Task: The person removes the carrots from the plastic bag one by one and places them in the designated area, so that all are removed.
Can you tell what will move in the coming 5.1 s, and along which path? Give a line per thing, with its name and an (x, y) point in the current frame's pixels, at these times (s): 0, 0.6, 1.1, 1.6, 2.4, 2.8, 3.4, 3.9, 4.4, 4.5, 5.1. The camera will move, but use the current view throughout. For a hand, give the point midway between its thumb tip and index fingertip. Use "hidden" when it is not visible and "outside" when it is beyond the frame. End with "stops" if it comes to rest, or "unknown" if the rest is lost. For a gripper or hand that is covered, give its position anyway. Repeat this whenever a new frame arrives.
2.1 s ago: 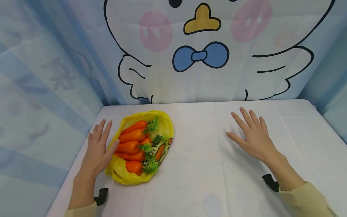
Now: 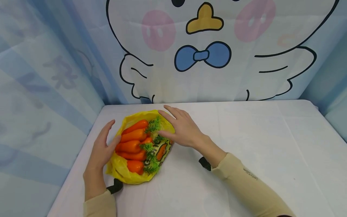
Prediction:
orange toy carrot: (134, 136) (134, 136) (134, 136) (134, 136) (132, 136) (131, 137) (132, 137) (138, 133) (152, 130) (155, 129) (175, 127)
left hand: (120, 127) (122, 130) (122, 132) (122, 134) stops
right hand: (161, 122) (143, 123) (134, 127) (133, 131) (134, 135) (133, 137) (134, 138) (142, 134) (157, 130) (160, 130) (180, 129)

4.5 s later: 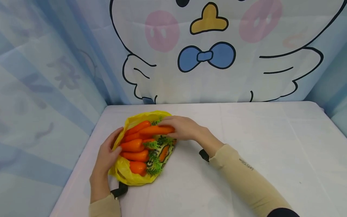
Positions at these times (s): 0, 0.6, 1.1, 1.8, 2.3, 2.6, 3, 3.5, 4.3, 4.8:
orange toy carrot: (158, 130) (178, 128) (193, 126) (204, 123) stops
right hand: (163, 131) (183, 130) (198, 128) (209, 124) (208, 122) (208, 121) (208, 121) (208, 120) (187, 118) (165, 123)

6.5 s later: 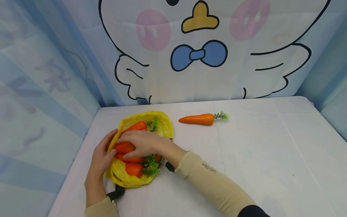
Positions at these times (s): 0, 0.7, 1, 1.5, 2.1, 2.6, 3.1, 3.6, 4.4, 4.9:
orange toy carrot: (126, 147) (126, 147) (126, 148) (126, 148) (128, 147) (137, 142) (155, 138) (171, 135) (190, 134) (197, 134)
right hand: (122, 150) (126, 150) (127, 149) (127, 149) (129, 147) (143, 141) (161, 138) (177, 136) (194, 136) (201, 135)

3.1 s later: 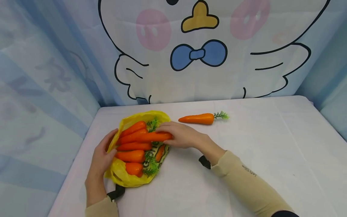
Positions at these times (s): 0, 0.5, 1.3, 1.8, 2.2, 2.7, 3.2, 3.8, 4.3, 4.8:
orange toy carrot: (155, 137) (171, 135) (190, 134) (197, 133) (198, 134) (199, 136) (199, 133) (197, 130) stops
right hand: (160, 138) (177, 136) (194, 136) (201, 135) (202, 136) (206, 137) (206, 134) (204, 130) (202, 129) (190, 130)

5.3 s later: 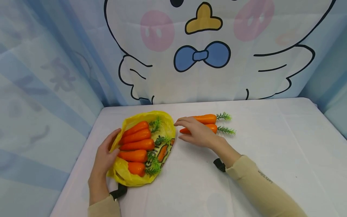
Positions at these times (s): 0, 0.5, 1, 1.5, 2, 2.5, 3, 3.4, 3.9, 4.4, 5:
orange toy carrot: (139, 145) (139, 145) (139, 145) (139, 145) (138, 145) (138, 146) (139, 145) (143, 144) (151, 141) (165, 142) (179, 141)
right hand: (178, 131) (161, 134) (151, 138) (143, 143) (143, 145) (143, 146) (144, 146) (150, 144) (158, 142) (171, 143) (186, 143)

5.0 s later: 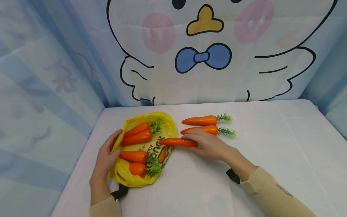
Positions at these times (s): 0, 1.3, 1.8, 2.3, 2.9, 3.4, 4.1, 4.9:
orange toy carrot: (180, 142) (200, 143) stops
right hand: (187, 144) (207, 144) (207, 142) (207, 142) (205, 142) (193, 141) (171, 141) (146, 144)

